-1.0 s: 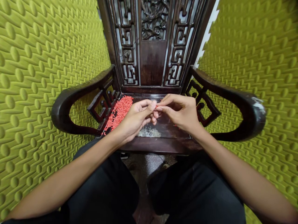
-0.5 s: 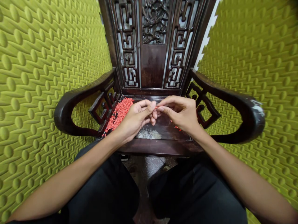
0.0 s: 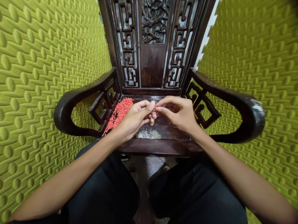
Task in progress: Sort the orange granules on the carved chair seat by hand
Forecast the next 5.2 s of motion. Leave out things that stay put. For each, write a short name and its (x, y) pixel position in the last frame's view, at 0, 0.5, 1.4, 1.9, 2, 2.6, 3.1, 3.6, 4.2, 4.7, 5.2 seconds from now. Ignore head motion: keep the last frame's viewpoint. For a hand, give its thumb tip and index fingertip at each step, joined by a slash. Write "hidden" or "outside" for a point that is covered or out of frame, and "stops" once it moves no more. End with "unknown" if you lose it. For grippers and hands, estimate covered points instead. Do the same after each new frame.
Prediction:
left hand: (157, 102)/(154, 111) (140, 118)/(139, 117) (141, 122)/(138, 121) (141, 112)/(142, 110) (141, 110)/(142, 109) (152, 109)/(150, 108) (155, 108)/(153, 106) (150, 108)/(148, 107) (150, 108)/(148, 107) (155, 108)/(153, 107) (155, 109)/(152, 106)
right hand: (155, 109)/(156, 108) (178, 115)/(175, 115) (151, 133)/(149, 132) (155, 129)/(150, 131) (155, 129)/(150, 130) (156, 109)/(156, 108) (154, 105)/(156, 106) (152, 116)/(152, 119) (154, 108)/(155, 113) (154, 106)/(155, 112) (153, 105)/(156, 112)

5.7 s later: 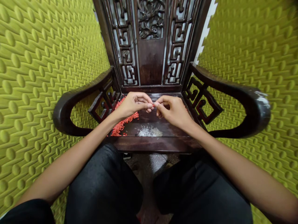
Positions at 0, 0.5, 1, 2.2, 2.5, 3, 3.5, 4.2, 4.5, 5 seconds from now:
left hand: (155, 107)/(152, 106) (156, 103)/(153, 102) (155, 102)/(153, 101) (158, 102)/(152, 98) (158, 102)/(152, 98) (158, 102)/(152, 99) (140, 115)/(140, 114) (141, 118)/(138, 118) (137, 119)/(139, 120) (143, 113)/(145, 112)
right hand: (152, 103)/(155, 110) (154, 100)/(156, 104) (154, 101)/(156, 102) (154, 104)/(155, 101) (155, 101)/(158, 101) (154, 104)/(156, 103) (169, 114)/(168, 114) (158, 122)/(156, 122) (150, 133)/(149, 129) (155, 129)/(151, 131)

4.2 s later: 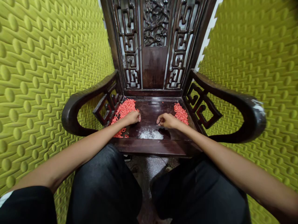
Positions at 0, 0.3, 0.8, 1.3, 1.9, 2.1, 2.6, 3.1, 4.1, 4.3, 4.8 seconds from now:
small orange granule: hidden hidden hidden (153, 107) (153, 105) (154, 105) (155, 106) (157, 109) (159, 105) stops
left hand: (142, 120)/(139, 121) (139, 121)/(141, 122) (145, 116)/(147, 115) (154, 110)/(152, 107) (153, 106)/(152, 105) (154, 107)/(153, 105) (156, 109)/(154, 106) (157, 110)/(156, 108) (160, 107)/(157, 108) (161, 106)/(158, 108) (159, 104)/(157, 107)
right hand: (160, 125)/(158, 125) (152, 135)/(150, 132) (157, 132)/(152, 133) (157, 119)/(154, 120) (156, 114)/(156, 111) (156, 111)/(158, 110) (157, 109)/(159, 104) (157, 109)/(160, 106) (158, 104)/(161, 105) (159, 103)/(161, 105) (158, 105)/(160, 103)

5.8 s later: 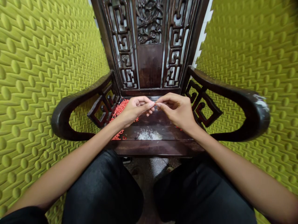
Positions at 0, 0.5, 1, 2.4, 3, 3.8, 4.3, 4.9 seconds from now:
left hand: (156, 105)/(153, 108) (157, 105)/(154, 108) (156, 104)/(154, 108) (157, 105)/(154, 107) (158, 107)/(153, 104) (159, 108)/(155, 105) (157, 109)/(156, 103) (133, 121)/(130, 120)
right hand: (156, 104)/(156, 105) (156, 104)/(157, 106) (155, 103)/(157, 105) (154, 106)/(156, 105) (156, 104)/(158, 103) (156, 104)/(158, 109) (154, 105)/(158, 109) (168, 118)/(168, 116)

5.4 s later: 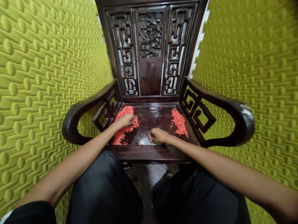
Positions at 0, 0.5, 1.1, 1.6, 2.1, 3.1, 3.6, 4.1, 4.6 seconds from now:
small orange granule: hidden hidden (148, 118) (148, 117) (150, 113) (151, 113) (154, 112) stops
left hand: (133, 124)/(134, 123) (135, 120)/(137, 120) (146, 118)/(148, 119) (148, 118)/(148, 118) (150, 114)/(149, 113) (151, 114)/(150, 112) (154, 114)/(153, 114) stops
right hand: (154, 140)/(151, 142) (154, 137)/(149, 138) (154, 135)/(151, 137) (153, 135)/(151, 135) (150, 126)/(151, 126) (154, 116)/(153, 115) (154, 113)/(155, 114) stops

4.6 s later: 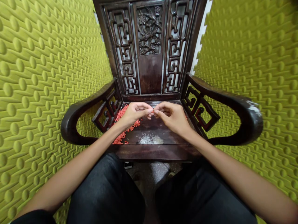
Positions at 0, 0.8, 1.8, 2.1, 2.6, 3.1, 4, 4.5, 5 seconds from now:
left hand: (154, 111)/(153, 111) (156, 111)/(153, 110) (157, 112)/(156, 111) (157, 113)/(156, 112) (158, 113)/(157, 113) (160, 113)/(158, 113) (158, 110)/(157, 111) (172, 142)/(184, 130) (180, 146)/(190, 128)
right hand: (155, 112)/(153, 112) (156, 109)/(154, 111) (155, 111)/(157, 113) (155, 113)/(159, 114) (155, 114)/(162, 116) (157, 113)/(163, 115) (155, 112)/(156, 109) (166, 113)/(170, 114) (167, 104)/(167, 109)

